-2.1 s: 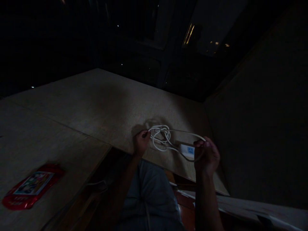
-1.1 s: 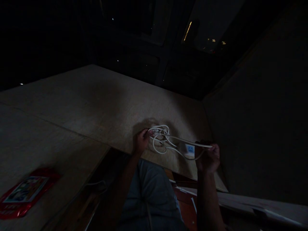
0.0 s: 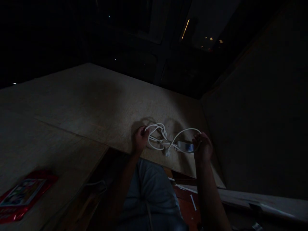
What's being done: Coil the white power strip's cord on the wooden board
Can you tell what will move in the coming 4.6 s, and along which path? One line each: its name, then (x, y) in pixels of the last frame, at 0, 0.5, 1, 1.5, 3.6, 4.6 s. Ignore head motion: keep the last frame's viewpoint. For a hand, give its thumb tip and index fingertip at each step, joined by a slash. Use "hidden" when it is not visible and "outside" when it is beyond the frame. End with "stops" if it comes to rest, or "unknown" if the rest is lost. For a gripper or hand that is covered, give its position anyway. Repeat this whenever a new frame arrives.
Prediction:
white power cord with plug: (160, 137) (158, 137) (157, 136) (165, 132) (157, 135) (156, 135)
left hand: (148, 130)/(147, 127) (147, 141)/(143, 135) (160, 146)/(156, 140) (176, 147)/(181, 138) (162, 140)/(158, 143) (156, 144)/(156, 138)
right hand: (201, 135)/(201, 133) (191, 147)/(189, 133) (177, 158)/(172, 142) (171, 154)/(170, 145) (198, 130)/(200, 133) (155, 150)/(153, 140)

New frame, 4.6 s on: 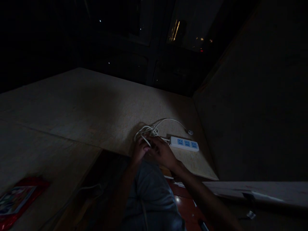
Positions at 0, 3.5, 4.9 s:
white power cord with plug: (148, 133) (149, 141) (150, 142)
left hand: (149, 143)/(149, 137) (88, 142)/(85, 149) (157, 146)/(156, 137)
right hand: (147, 148)/(144, 139) (167, 133)/(161, 134) (201, 161)/(197, 165)

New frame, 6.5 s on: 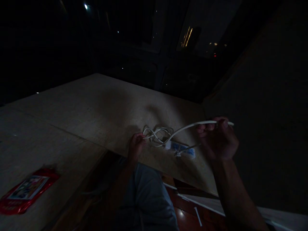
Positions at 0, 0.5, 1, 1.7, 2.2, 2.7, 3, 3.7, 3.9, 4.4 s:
white power cord with plug: (159, 136) (154, 135) (154, 138) (160, 137) (157, 136) (157, 134) (154, 134) (152, 136) stops
left hand: (147, 139)/(143, 136) (157, 143)/(155, 140) (151, 142)/(149, 142) (159, 150)/(155, 139) (157, 143)/(152, 135) (153, 141)/(152, 136) (149, 141)/(154, 142) (145, 144)/(146, 144) (149, 144)/(148, 143) (150, 146)/(148, 141)
right hand: (223, 122)/(218, 121) (229, 94)/(216, 101) (219, 91)/(219, 100) (177, 118)/(176, 120) (169, 127)/(166, 129) unknown

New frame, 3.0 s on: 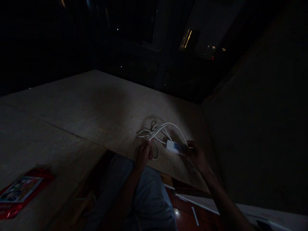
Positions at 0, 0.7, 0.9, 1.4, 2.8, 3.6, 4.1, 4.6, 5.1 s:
white power strip with blue sockets: (179, 148) (179, 148) (179, 148) (179, 148) (179, 148) (182, 142) (207, 144) (199, 146) (190, 149)
white power cord with plug: (155, 133) (154, 136) (154, 136) (152, 138) (151, 130) (150, 132) (141, 128) (142, 130) (149, 132)
left hand: (150, 141)/(155, 142) (146, 144)/(146, 144) (151, 144)/(149, 143) (151, 146)/(149, 140) (127, 141)/(129, 140) (83, 108)/(85, 107) (73, 112)/(73, 113) (105, 121)/(95, 111) (148, 131)/(148, 115)
right hand: (186, 147)/(184, 144) (191, 109)/(180, 112) (171, 115)/(163, 119) (154, 131)/(152, 137) (167, 120)/(166, 120) (179, 148)/(178, 137) (205, 135)/(205, 137) unknown

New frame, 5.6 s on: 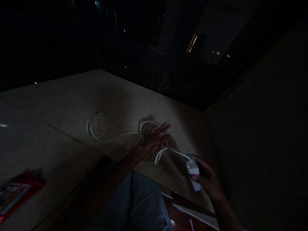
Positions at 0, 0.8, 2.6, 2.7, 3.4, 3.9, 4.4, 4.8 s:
white power strip with blue sockets: (194, 174) (221, 161) (183, 139) (190, 149) (187, 148) stops
white power cord with plug: (142, 132) (141, 130) (134, 135) (134, 136) (133, 137) (133, 138) (134, 139) (130, 126)
left hand: (165, 143)/(170, 137) (142, 120)/(142, 123) (134, 146)/(136, 147) (135, 146)/(137, 147) (128, 145)/(129, 144) (126, 143)/(127, 144) (124, 138)/(130, 139) (149, 135)/(151, 134)
right hand: (191, 175)/(190, 157) (213, 163)/(226, 157) (179, 143)/(178, 133) (172, 146)/(170, 135) (165, 142)/(163, 138) (169, 146)/(167, 143) (150, 158)/(146, 151) (133, 159)/(132, 162)

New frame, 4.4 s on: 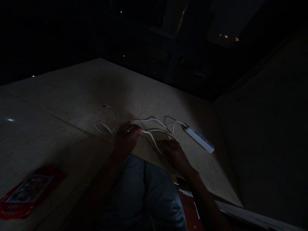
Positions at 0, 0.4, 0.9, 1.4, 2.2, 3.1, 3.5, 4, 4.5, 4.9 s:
white power strip with blue sockets: (199, 139) (199, 139) (199, 139) (195, 136) (173, 138) (171, 142) stops
white power cord with plug: (147, 132) (141, 119) (150, 127) (144, 125) (134, 121) stops
left hand: (137, 131)/(143, 132) (163, 128)/(165, 127) (147, 139)/(148, 129) (127, 138)/(130, 134) (120, 122)/(121, 120) (121, 125)/(123, 121) (120, 126)/(123, 121) (120, 126)/(123, 122) (121, 127)/(123, 120) (131, 133)/(133, 124)
right hand: (163, 150)/(158, 143) (147, 152)/(145, 154) (186, 148)/(184, 140) (198, 145)/(200, 136) (167, 141)/(178, 138) (175, 144)/(177, 141) stops

